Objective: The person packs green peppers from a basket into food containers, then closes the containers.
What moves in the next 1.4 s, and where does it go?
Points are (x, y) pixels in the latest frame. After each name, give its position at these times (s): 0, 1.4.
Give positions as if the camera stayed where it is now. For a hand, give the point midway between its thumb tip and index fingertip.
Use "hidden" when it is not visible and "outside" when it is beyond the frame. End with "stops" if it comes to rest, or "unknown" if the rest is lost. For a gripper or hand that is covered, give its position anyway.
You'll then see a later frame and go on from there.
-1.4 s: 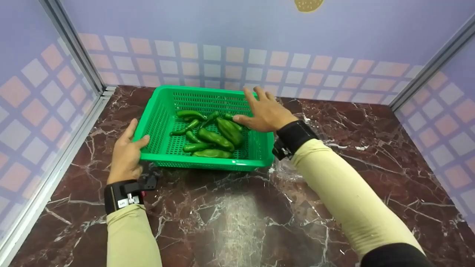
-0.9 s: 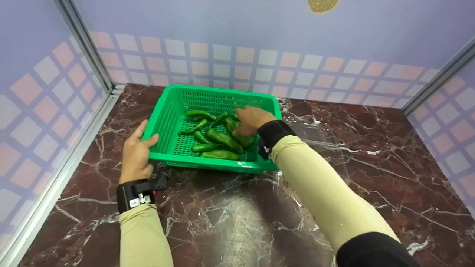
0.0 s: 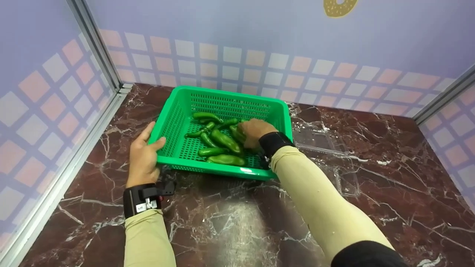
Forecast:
large green pepper: (239, 136) (247, 119)
right hand: (241, 137) (241, 112)

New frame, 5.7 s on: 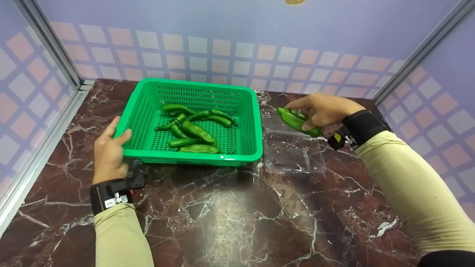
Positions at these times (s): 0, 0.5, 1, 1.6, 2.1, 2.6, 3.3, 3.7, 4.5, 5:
large green pepper: (298, 122) (299, 126) (297, 131) (297, 137) (296, 139) (294, 142) (292, 146) (292, 148) stops
right hand: (292, 117) (291, 120) (290, 125) (290, 131) (290, 134) (288, 137) (285, 141) (284, 142) stops

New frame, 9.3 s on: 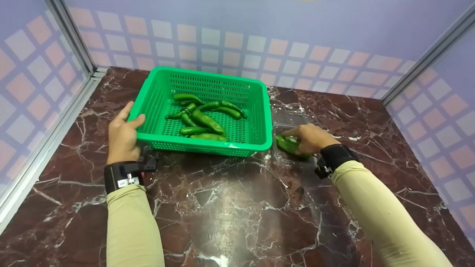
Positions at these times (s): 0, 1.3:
right hand: (285, 141) (226, 95)

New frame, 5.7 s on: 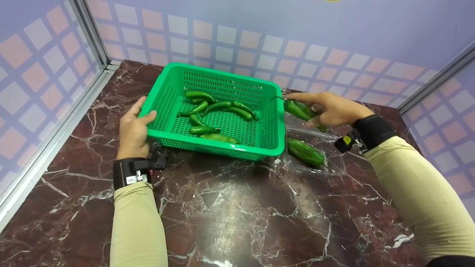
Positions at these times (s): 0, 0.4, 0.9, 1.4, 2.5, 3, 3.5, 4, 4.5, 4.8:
large green pepper with thin stem: (304, 113) (318, 120) (326, 127) (330, 132) (327, 141) (324, 144) (320, 149) (320, 149) (318, 152) (318, 152)
right hand: (295, 110) (308, 116) (316, 123) (320, 128) (318, 139) (316, 142) (314, 146) (314, 147) (311, 149) (310, 150)

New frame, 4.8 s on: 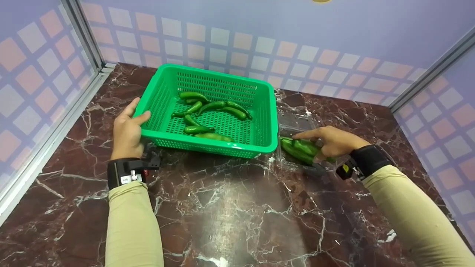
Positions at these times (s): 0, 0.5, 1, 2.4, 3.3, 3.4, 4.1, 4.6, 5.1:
large green pepper with thin stem: (310, 149) (308, 152) (305, 152) (303, 159) (302, 158) (301, 158) (299, 157) (301, 157) hidden
right hand: (303, 147) (300, 150) (298, 149) (301, 157) (302, 151) (300, 151) (302, 156) (276, 119) (209, 115)

